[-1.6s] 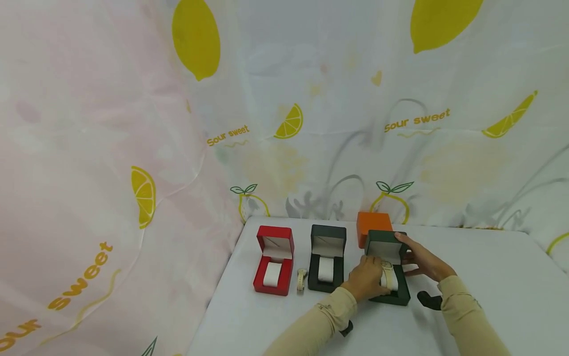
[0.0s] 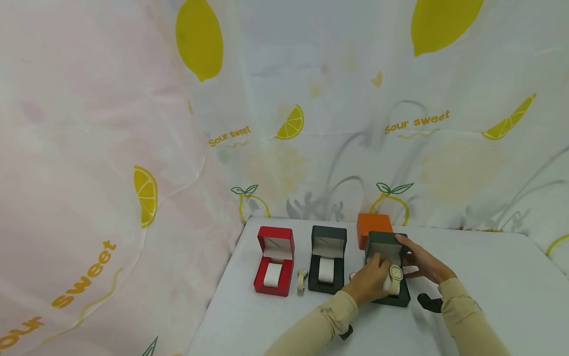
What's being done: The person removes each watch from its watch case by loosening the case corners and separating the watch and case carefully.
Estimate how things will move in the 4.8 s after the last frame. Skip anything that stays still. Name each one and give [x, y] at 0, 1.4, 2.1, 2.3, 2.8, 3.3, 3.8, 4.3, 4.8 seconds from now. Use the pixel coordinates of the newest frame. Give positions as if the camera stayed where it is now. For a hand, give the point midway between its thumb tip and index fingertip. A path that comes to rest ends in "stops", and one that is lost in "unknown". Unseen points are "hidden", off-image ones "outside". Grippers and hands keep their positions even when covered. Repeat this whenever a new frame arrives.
cream watch with squarish face: [396, 278] [390, 266] [389, 270] [389, 270] [388, 270] [389, 272] stops
right hand: [394, 241] [391, 256] [379, 273] [378, 272] [378, 274] [380, 275] stops

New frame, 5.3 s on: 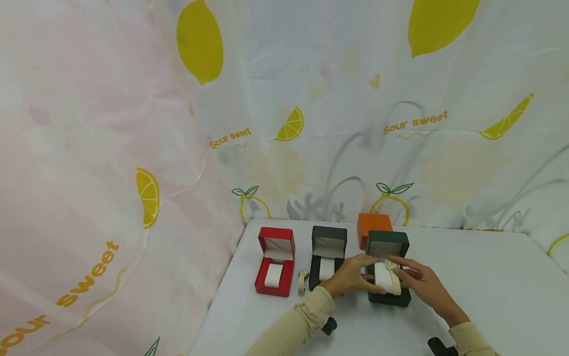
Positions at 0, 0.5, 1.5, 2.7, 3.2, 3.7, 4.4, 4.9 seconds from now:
cream watch with squarish face: [394, 275] [396, 274] [410, 271] [414, 279] stops
right hand: [388, 263] [392, 263] [406, 260] [409, 271] [412, 273] [413, 270] [419, 269] [418, 270]

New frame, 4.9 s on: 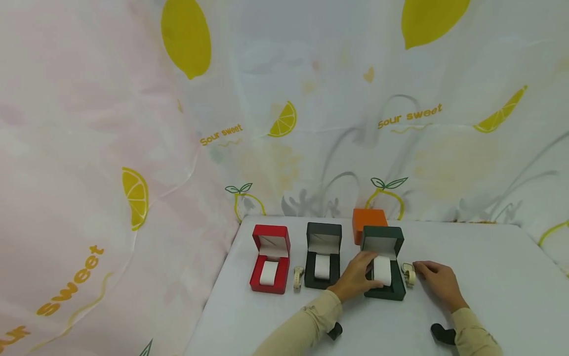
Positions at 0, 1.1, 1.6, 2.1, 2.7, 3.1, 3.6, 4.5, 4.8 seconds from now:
left hand: [378, 271] [380, 273] [381, 274] [380, 276] [378, 278] [378, 281] [379, 290] [371, 303] [371, 303]
right hand: [413, 264] [413, 265] [413, 265] [412, 265] [412, 265] [412, 255] [389, 213] [361, 221] [360, 223]

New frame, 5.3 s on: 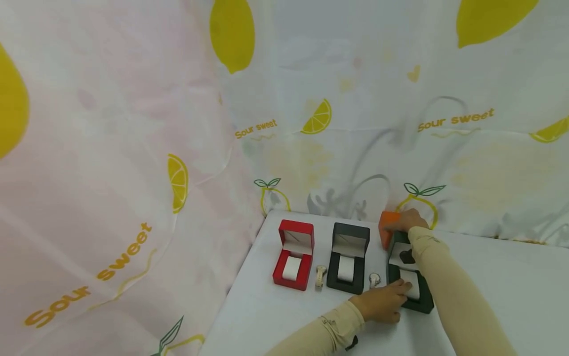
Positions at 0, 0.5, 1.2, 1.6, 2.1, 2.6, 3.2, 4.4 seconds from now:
orange watch box: [390, 226] [401, 202] [430, 205] [477, 251] [474, 301] [398, 298] [333, 304] [277, 313]
left hand: [397, 311] [403, 303] [384, 247] [429, 278] [444, 307] [384, 295] [317, 300] [263, 313]
right hand: [393, 223] [403, 198] [437, 203] [490, 247] [485, 295] [397, 294] [328, 305] [276, 314]

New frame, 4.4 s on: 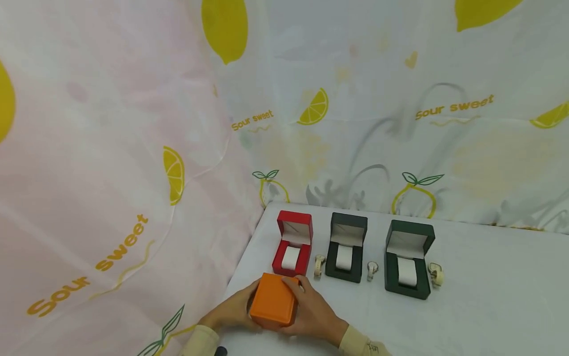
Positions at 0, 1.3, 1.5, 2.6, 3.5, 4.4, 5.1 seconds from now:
left hand: [261, 302] [262, 307] [261, 308] [260, 303] [252, 290] [269, 307] [273, 309]
right hand: [273, 303] [276, 287] [277, 281] [285, 265] [286, 266] [290, 270] [290, 272]

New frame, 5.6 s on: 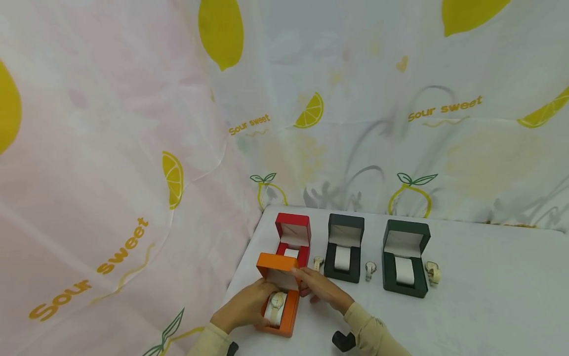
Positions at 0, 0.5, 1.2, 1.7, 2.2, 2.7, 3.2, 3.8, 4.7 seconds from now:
right hand: [288, 275] [289, 273] [288, 274] [290, 266] [267, 298] [264, 306] [265, 305] [270, 301] [273, 304]

